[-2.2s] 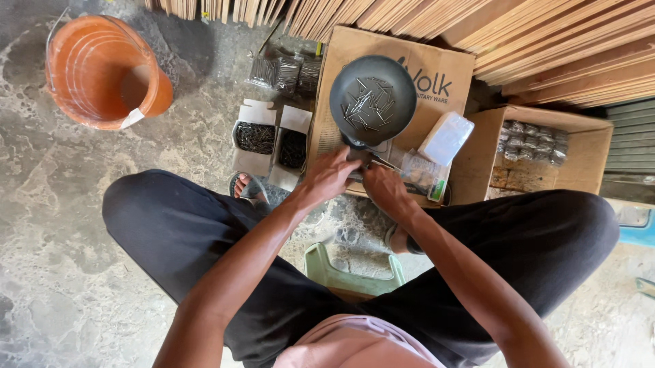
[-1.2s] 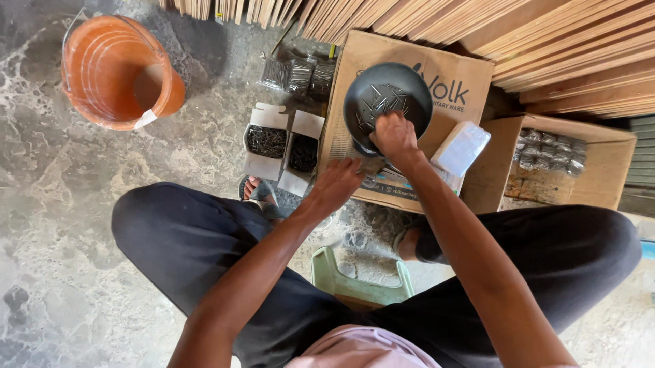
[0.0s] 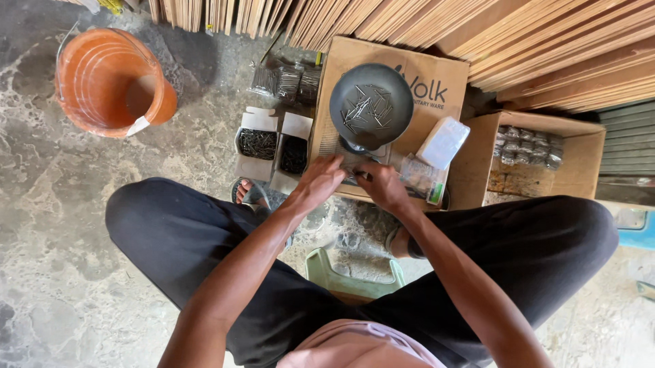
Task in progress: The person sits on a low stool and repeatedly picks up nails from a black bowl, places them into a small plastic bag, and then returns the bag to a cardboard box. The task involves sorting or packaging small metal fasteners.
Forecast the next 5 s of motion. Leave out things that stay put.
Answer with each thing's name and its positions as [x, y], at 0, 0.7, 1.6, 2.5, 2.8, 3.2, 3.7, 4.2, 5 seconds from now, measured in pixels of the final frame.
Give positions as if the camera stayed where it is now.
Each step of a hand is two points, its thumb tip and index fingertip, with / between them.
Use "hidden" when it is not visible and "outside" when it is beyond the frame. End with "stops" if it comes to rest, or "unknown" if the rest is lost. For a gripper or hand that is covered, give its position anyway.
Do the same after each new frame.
pinch of nails: hidden hidden hidden hidden [372, 133] [362, 170] [359, 173] hidden hidden
left hand: [336, 173]/[332, 178] [344, 176]/[342, 175] [347, 179]/[347, 172] [346, 176]/[347, 171] [344, 179]/[342, 174] [340, 185]/[341, 174] [341, 185]/[343, 172] [344, 181]/[345, 175] [346, 172]/[345, 172]
right hand: [357, 178]/[356, 174] [355, 176]/[353, 176] [365, 147]/[368, 143] [354, 136]/[360, 131] [368, 143]/[365, 135] [357, 176]/[359, 171] [354, 178]/[354, 171] [357, 133]/[358, 124] [365, 122]/[368, 116]

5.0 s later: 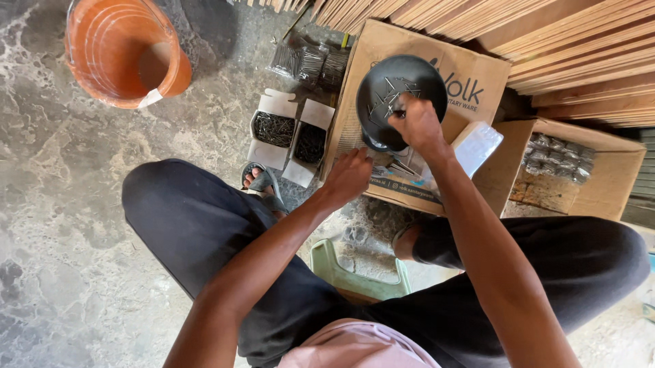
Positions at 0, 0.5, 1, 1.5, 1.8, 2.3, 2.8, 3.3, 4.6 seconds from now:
pinch of nails: [396, 112] [392, 137] [388, 165] [379, 171] [377, 171] hidden hidden hidden hidden
pinch of nails: hidden hidden hidden hidden hidden hidden hidden [406, 102] [384, 169]
right hand: [393, 117]/[396, 111] [376, 132]/[381, 125] [374, 171]/[385, 167] [376, 178]/[383, 171] [374, 176]/[376, 169] [377, 177]/[379, 174] [376, 181]/[381, 182] [391, 123]/[400, 113] [381, 176]/[381, 169]

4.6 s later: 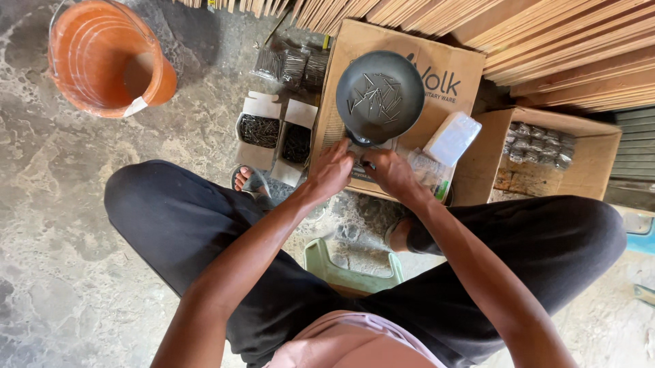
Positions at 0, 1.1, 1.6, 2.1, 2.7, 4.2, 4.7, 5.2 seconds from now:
pinch of nails: hidden hidden hidden [387, 90] [373, 155] hidden hidden hidden
pinch of nails: hidden hidden hidden hidden hidden hidden [377, 104] [392, 110]
right hand: [364, 170]/[364, 163] [380, 129]/[382, 121] [365, 117]/[379, 118] [368, 108]/[378, 107] [362, 165]/[367, 157] [388, 120]/[393, 113] [374, 116]/[383, 115] [380, 121]/[386, 109]

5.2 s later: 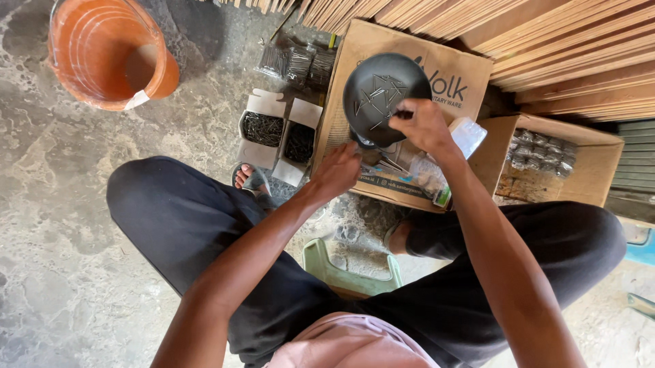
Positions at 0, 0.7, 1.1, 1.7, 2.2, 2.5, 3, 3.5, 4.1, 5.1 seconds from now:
pinch of nails: [399, 113] [373, 165] [371, 166] hidden hidden hidden hidden hidden hidden hidden
pinch of nails: hidden hidden hidden hidden hidden hidden [387, 102] [390, 122] [372, 168] hidden
right hand: [387, 124]/[393, 113] [374, 176]/[378, 170] [369, 172]/[370, 165] [368, 183]/[369, 182] [377, 116]/[383, 106] [379, 124]/[384, 115] [374, 132]/[378, 123] [378, 135]/[386, 124] [367, 170]/[369, 166] [378, 131]/[379, 121]

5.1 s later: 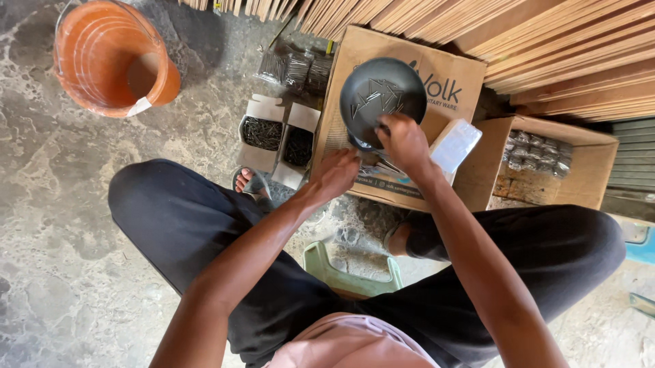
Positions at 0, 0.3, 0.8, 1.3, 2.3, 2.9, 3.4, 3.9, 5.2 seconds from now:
pinch of nails: hidden hidden [374, 97] [394, 112] [367, 166] hidden hidden hidden hidden
right hand: [375, 131]/[376, 122] [364, 119]/[351, 105] [364, 120]/[368, 114] [389, 117]/[393, 109] [370, 173]/[369, 169] [368, 186]/[366, 181] [368, 184]/[367, 182] [392, 140]/[393, 133] [370, 175]/[371, 169]

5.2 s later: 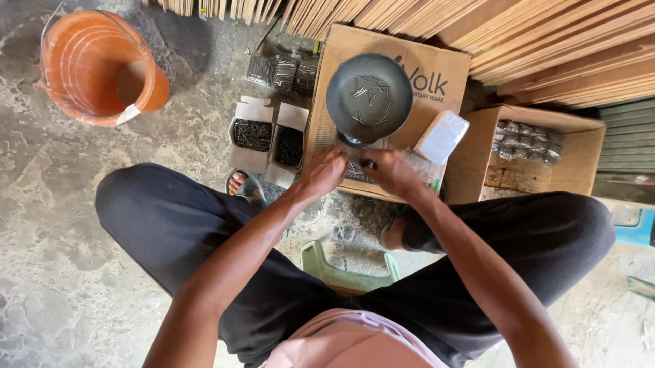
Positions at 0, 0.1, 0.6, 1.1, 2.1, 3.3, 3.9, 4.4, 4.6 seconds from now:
pinch of nails: hidden hidden hidden hidden [369, 99] [364, 163] [356, 167] stops
right hand: [360, 171]/[361, 164] [355, 173]/[354, 166] [356, 172]/[356, 167] [361, 177]/[359, 172] [358, 118]/[367, 117] [355, 171]/[362, 167] [355, 173]/[358, 171] [360, 173]/[361, 172] [361, 172]/[362, 172]

